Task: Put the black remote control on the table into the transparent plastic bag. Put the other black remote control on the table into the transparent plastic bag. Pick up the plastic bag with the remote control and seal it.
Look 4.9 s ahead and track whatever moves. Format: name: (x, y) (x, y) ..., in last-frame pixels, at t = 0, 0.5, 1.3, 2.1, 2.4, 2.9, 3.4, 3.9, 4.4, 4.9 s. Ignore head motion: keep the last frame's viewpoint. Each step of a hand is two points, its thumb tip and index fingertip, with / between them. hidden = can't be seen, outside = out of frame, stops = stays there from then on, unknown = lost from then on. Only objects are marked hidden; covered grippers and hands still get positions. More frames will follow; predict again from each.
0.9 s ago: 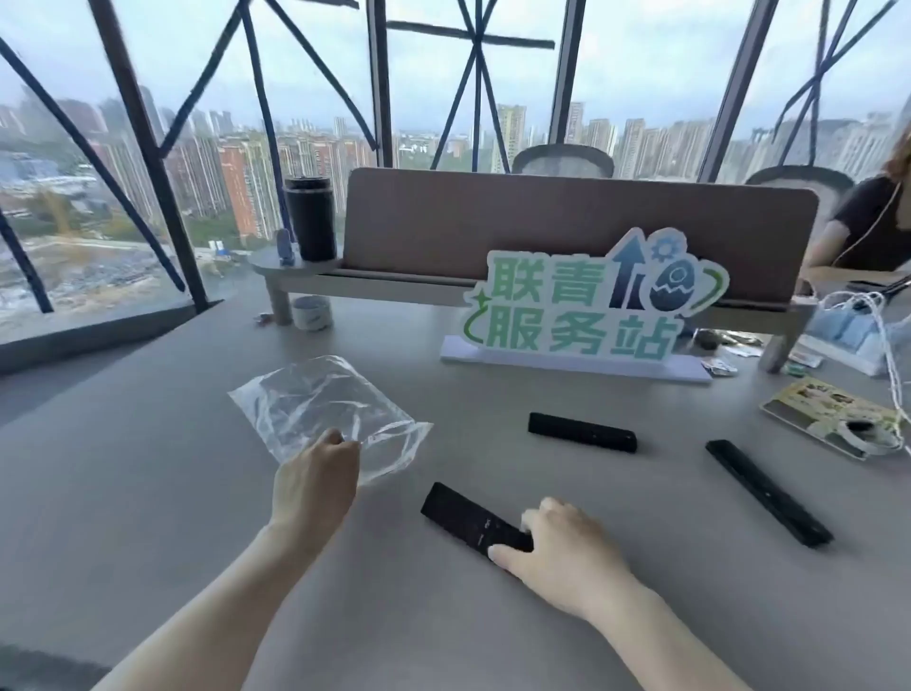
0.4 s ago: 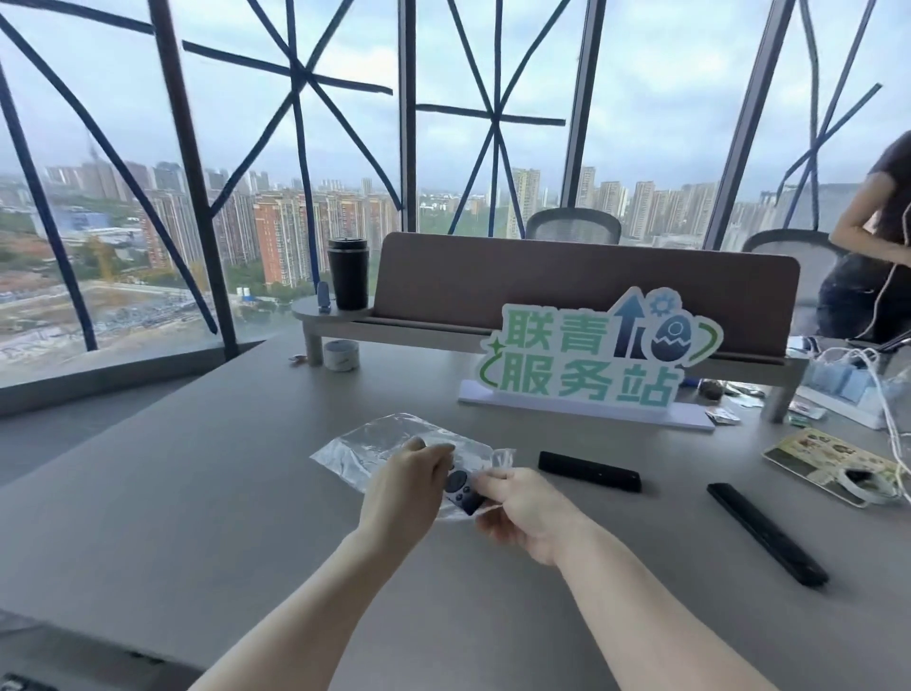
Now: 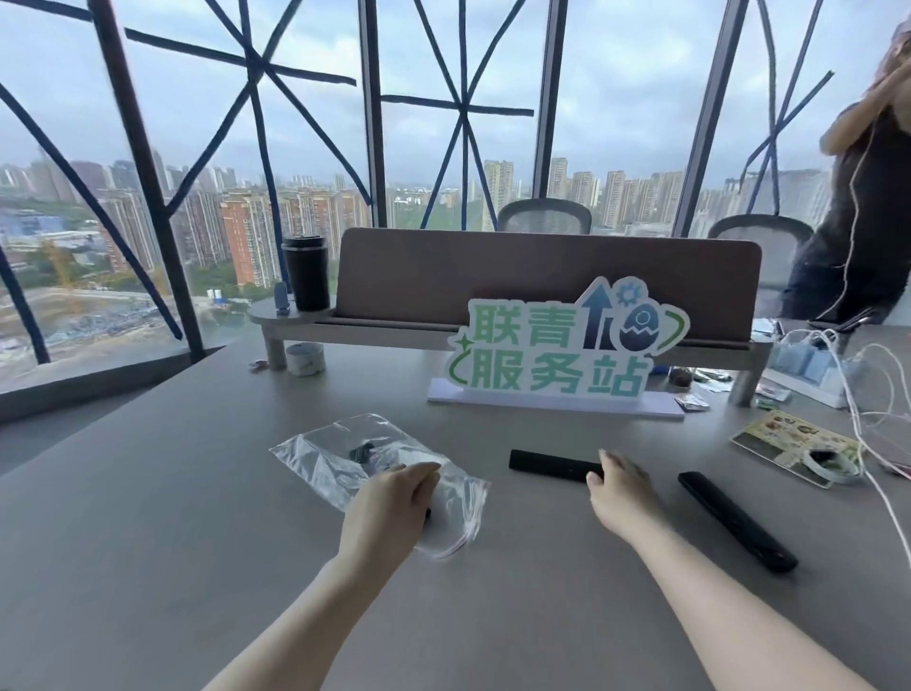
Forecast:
transparent plastic zip bag: (382, 477) (400, 471) (409, 493) (395, 496) (395, 497) (442, 430) (544, 537) (585, 531) (583, 486) (532, 484)
black remote control: (562, 467) (587, 476) hidden hidden hidden hidden hidden hidden hidden hidden
long black remote control: (736, 520) (736, 520) (734, 518) (445, 512) hidden hidden hidden hidden hidden hidden
left hand: (426, 473)/(440, 470) (450, 437)/(459, 440) (469, 472)/(475, 479) (436, 473)/(442, 480) (430, 529)/(434, 512) (364, 356)/(370, 345) (413, 387)/(420, 391) (519, 361)/(523, 373) (532, 329)/(539, 343) (444, 327)/(453, 337)
right hand: (597, 471)/(606, 450) (597, 481)/(609, 503) (733, 520)/(754, 531) (492, 521)/(480, 529) (489, 512)/(487, 492) (550, 362)/(519, 352) (619, 358)/(589, 350) (529, 363)/(537, 359) (559, 329)/(558, 340) (576, 351)/(582, 366)

